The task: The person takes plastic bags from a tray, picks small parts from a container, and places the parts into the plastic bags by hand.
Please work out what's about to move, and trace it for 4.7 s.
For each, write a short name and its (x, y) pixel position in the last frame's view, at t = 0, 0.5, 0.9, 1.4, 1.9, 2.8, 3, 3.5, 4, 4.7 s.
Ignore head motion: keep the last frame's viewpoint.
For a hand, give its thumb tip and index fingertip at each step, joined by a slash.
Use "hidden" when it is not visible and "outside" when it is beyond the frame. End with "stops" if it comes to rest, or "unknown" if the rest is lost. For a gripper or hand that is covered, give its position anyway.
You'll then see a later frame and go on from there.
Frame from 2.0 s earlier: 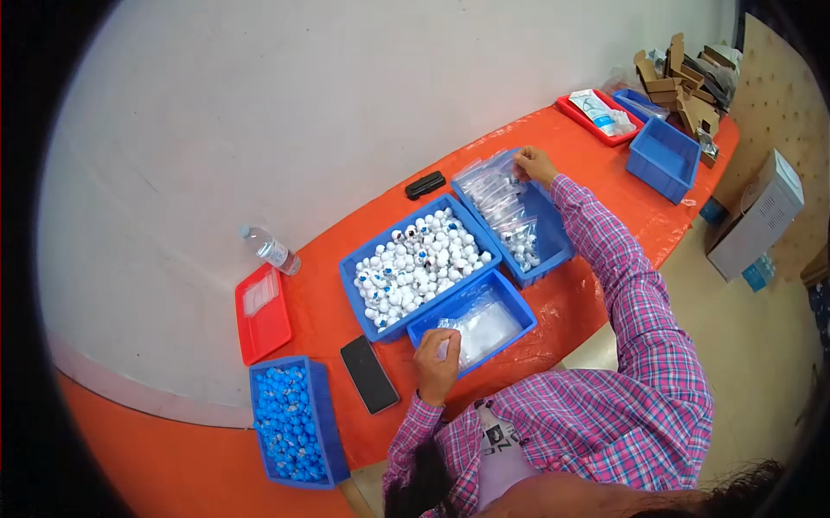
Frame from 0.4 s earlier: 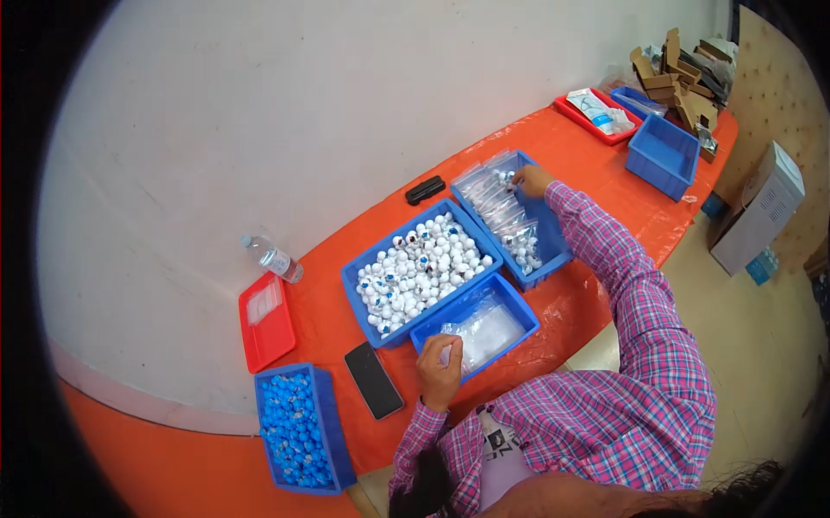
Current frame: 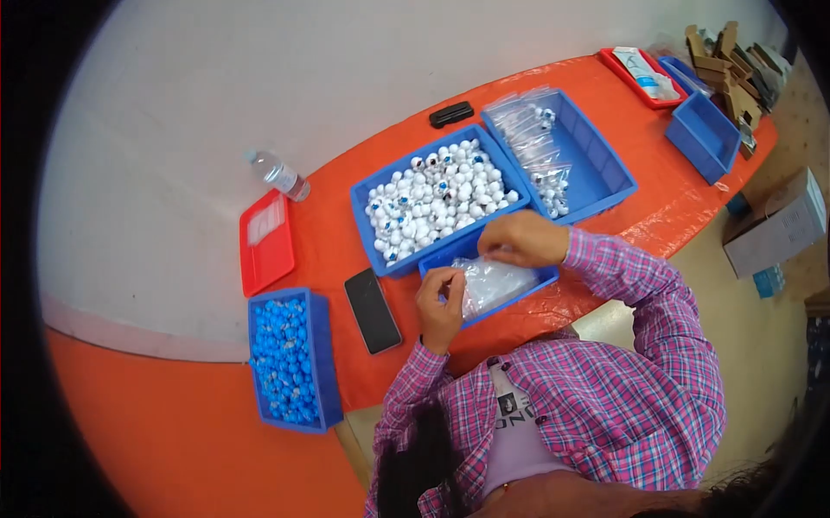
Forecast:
small clear zip bag: (486, 278) (477, 282) (468, 261) (473, 264) (477, 272) (477, 272) (482, 273) (471, 260) (462, 272) (471, 283)
left hand: (461, 280)/(459, 276) (466, 277)/(462, 267) (457, 272)/(449, 262) (457, 271)/(457, 271) (461, 276)/(456, 268) (495, 283)/(484, 273) (486, 282)/(480, 272) (464, 279)/(456, 266) (442, 280)/(442, 276) (458, 293)/(453, 290)
right hand: (494, 255)/(487, 248) (481, 268)/(474, 261) (479, 248)/(470, 243) (478, 245)/(468, 239) (482, 259)/(479, 258) (494, 290)/(500, 283) (493, 288)/(500, 282) (484, 272)/(492, 273) (478, 285)/(483, 284) (483, 287)/(486, 286)

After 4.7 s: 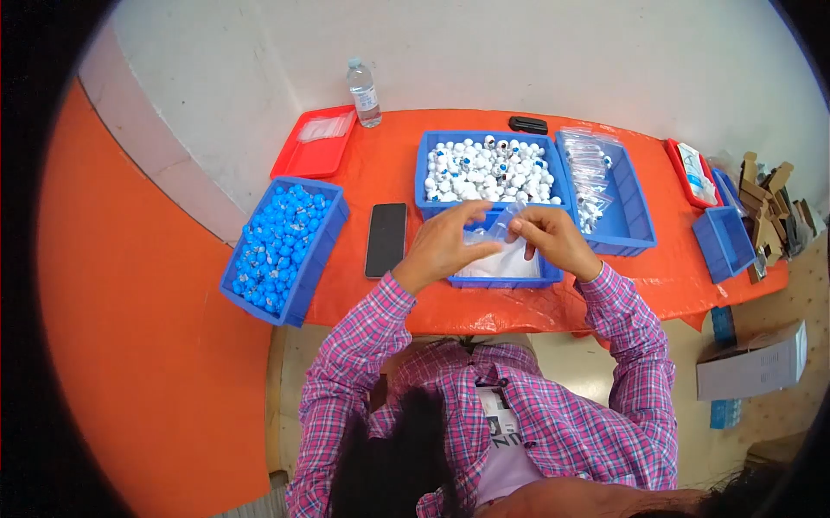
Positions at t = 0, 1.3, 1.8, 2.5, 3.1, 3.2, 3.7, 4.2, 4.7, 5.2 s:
small clear zip bag: (502, 225) (518, 235) (508, 248) (495, 228) (500, 233) (500, 234) (503, 234) (499, 236) (498, 247) (495, 234)
small white and blue part: hidden hidden hidden hidden (508, 211) (507, 216) (511, 229) (501, 233) hidden hidden
small white and blue part: hidden hidden hidden hidden hidden hidden hidden (501, 193) (499, 228) (492, 230)
left hand: (487, 228)/(484, 224) (482, 238)/(478, 216) (523, 274)/(527, 225) (510, 244)/(513, 215) (510, 246)/(519, 227) (510, 246)/(519, 229) (511, 245)/(522, 230) (512, 243)/(521, 232) (513, 253)/(514, 236) (511, 250)/(518, 226)
right hand: (513, 232)/(513, 236) (529, 246)/(515, 243) (514, 264)/(509, 257) (494, 191)/(491, 184) (518, 222)/(507, 206) (517, 225)/(505, 211) (475, 186)/(469, 178) (510, 198)/(502, 184) (514, 231)/(504, 218) (510, 230)/(507, 224)

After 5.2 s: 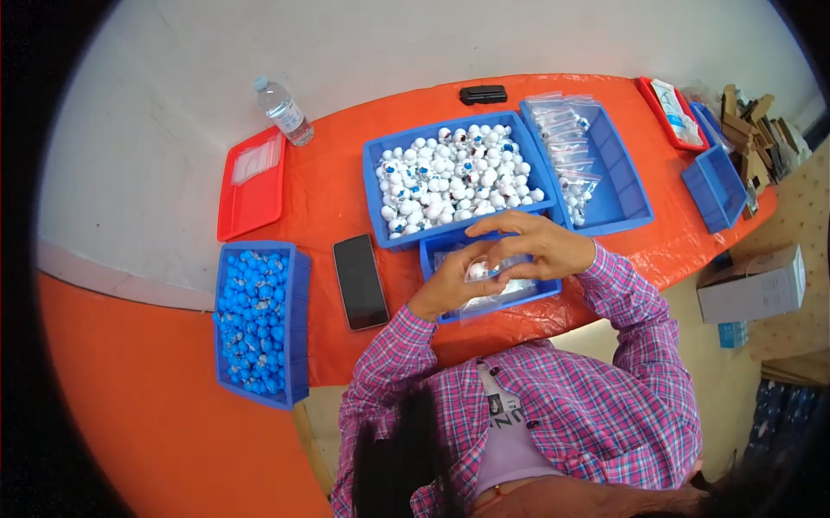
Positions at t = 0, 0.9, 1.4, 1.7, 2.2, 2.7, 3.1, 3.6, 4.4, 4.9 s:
small clear zip bag: (481, 275) (482, 217) (479, 221) (477, 222) (479, 211) (480, 229) (482, 224) (479, 236) (488, 250) (482, 241)
small white and blue part: (477, 271) (482, 241) (484, 239) (477, 244) (476, 234) (478, 252) (479, 245) (476, 258) hidden hidden
left hand: (502, 285)/(504, 251) (490, 254)/(491, 211) (485, 252)/(486, 228) (488, 256)/(487, 231) (488, 249)/(483, 223) (494, 265)/(497, 235) (482, 266)/(485, 236) (491, 272)/(492, 245) (493, 276)/(490, 262) (496, 265)/(493, 246)
right hand: (498, 272)/(493, 267) (503, 214)/(511, 204) (497, 226)/(512, 214) (504, 232)/(511, 219) (494, 214)/(508, 208) (496, 226)/(506, 221) (501, 219)/(512, 213) (499, 235)/(515, 231) (515, 222)/(516, 220) (482, 155)/(484, 146)

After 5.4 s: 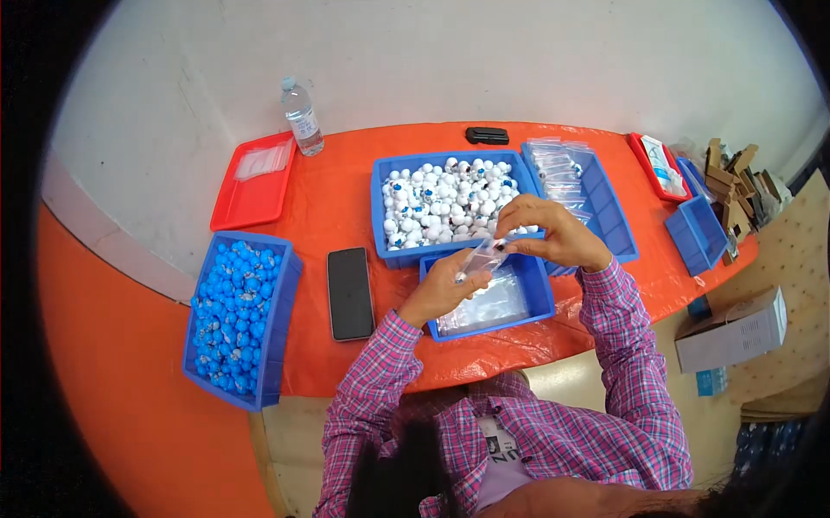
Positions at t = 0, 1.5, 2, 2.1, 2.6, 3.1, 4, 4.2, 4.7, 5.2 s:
small clear zip bag: (481, 260) (475, 256) (471, 249) (478, 244) (507, 212) (467, 179) (483, 197) (471, 190) (495, 201) (501, 199)
small white and blue part: hidden hidden hidden hidden (516, 243) (484, 209) (492, 218) (482, 210) (502, 228) (507, 229)
small white and blue part: hidden hidden hidden (458, 266) (499, 216) (461, 192) (467, 204) (457, 200) (482, 208) (493, 199)
small white and dark red part: (499, 245) (489, 240) (468, 245) (477, 240) (517, 208) (477, 171) (488, 190) (478, 180) (500, 196) (513, 200)
left hand: (487, 278)/(489, 262) (484, 267)/(479, 257) (472, 266)/(468, 242) (479, 267)/(475, 235) (507, 233)/(507, 206) (474, 205)/(472, 173) (491, 231)/(481, 180) (485, 229)/(475, 179) (489, 240)/(486, 185) (508, 245)/(496, 187)
right hand: (511, 251)/(504, 238) (501, 252)/(493, 236) (493, 250)/(491, 239) (504, 245)/(504, 235) (525, 189)/(530, 186) (502, 210)/(499, 193) (503, 215)/(507, 206) (500, 220)/(504, 210) (510, 206)/(506, 192) (529, 184)/(525, 176)

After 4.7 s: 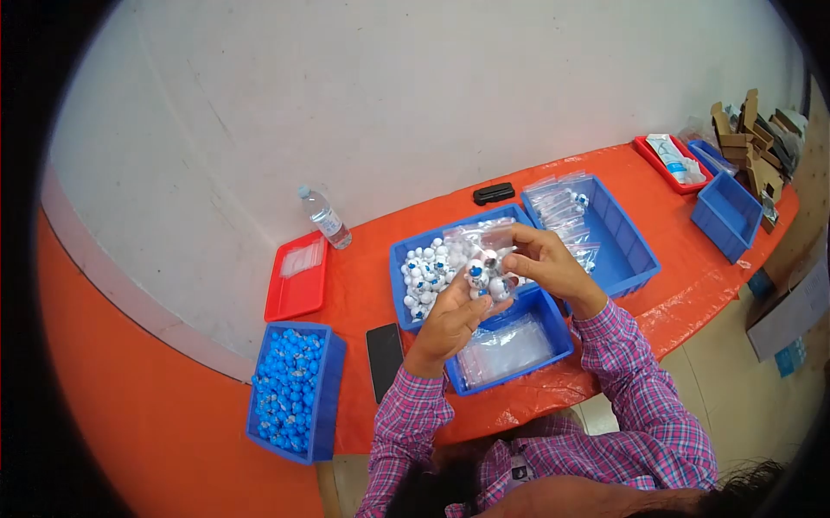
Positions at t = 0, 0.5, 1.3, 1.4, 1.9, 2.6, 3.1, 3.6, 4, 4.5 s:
small clear zip bag: (486, 264) (493, 260) (503, 257) (502, 259) (495, 269) (497, 254) (478, 281) (483, 298) (490, 294) (487, 291)
small white and blue part: (498, 287) (504, 287) (513, 286) (516, 287) (511, 293) (505, 282) hidden hidden hidden hidden
small white and blue part: (476, 273) (484, 263) (497, 261) (499, 264) (490, 280) (488, 259) hidden hidden hidden hidden
small white and dark red part: (490, 259) (504, 259) (519, 263) (519, 264) (507, 269) (509, 259) hidden hidden hidden hidden
left hand: (488, 300)/(481, 251) (508, 301)/(490, 250) (495, 294)/(490, 260) (494, 292)/(490, 262) (512, 303)/(502, 272) (485, 281)/(486, 255) (478, 284)/(468, 251) (481, 289)/(479, 281) (470, 289)/(465, 284) (462, 289)/(458, 282)
right hand: (498, 266)/(493, 253) (512, 241)/(508, 234) (527, 223)/(519, 221) (525, 225)/(516, 223) (514, 235)/(507, 230) (519, 229)/(516, 221) (501, 260)/(497, 257) (492, 282)/(491, 279) (503, 268)/(503, 266) (507, 266)/(507, 262)

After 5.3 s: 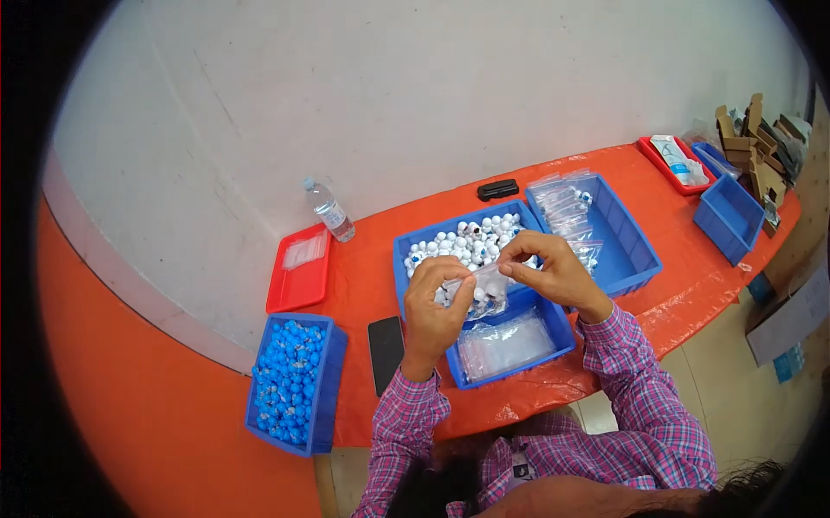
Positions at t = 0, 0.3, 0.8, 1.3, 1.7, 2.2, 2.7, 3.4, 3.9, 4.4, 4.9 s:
small clear zip bag: (477, 291) (478, 290) (491, 296) (597, 189) (581, 194) (583, 196) stops
small clear zip bag: hidden hidden hidden hidden hidden (493, 342) (493, 342) (492, 292) (496, 262) (482, 280) (493, 255)
left hand: (472, 284)/(468, 277) (472, 282)/(468, 278) (478, 286)/(476, 285) (423, 276)/(419, 270) (413, 282)/(411, 273) (423, 283)/(418, 272) (417, 432)/(491, 384) (437, 302)/(433, 275) (483, 282)/(483, 268) (465, 279)/(463, 270) (489, 292)/(485, 286)
right hand: (503, 272)/(502, 269) (504, 271)/(504, 270) (506, 273)/(505, 272) (610, 172)/(609, 172) (593, 182)/(591, 182) (594, 189)/(591, 184) (509, 358)/(494, 346) (510, 296)/(511, 292) (509, 267)/(504, 257) (513, 277)/(510, 272) (497, 295)/(504, 292)

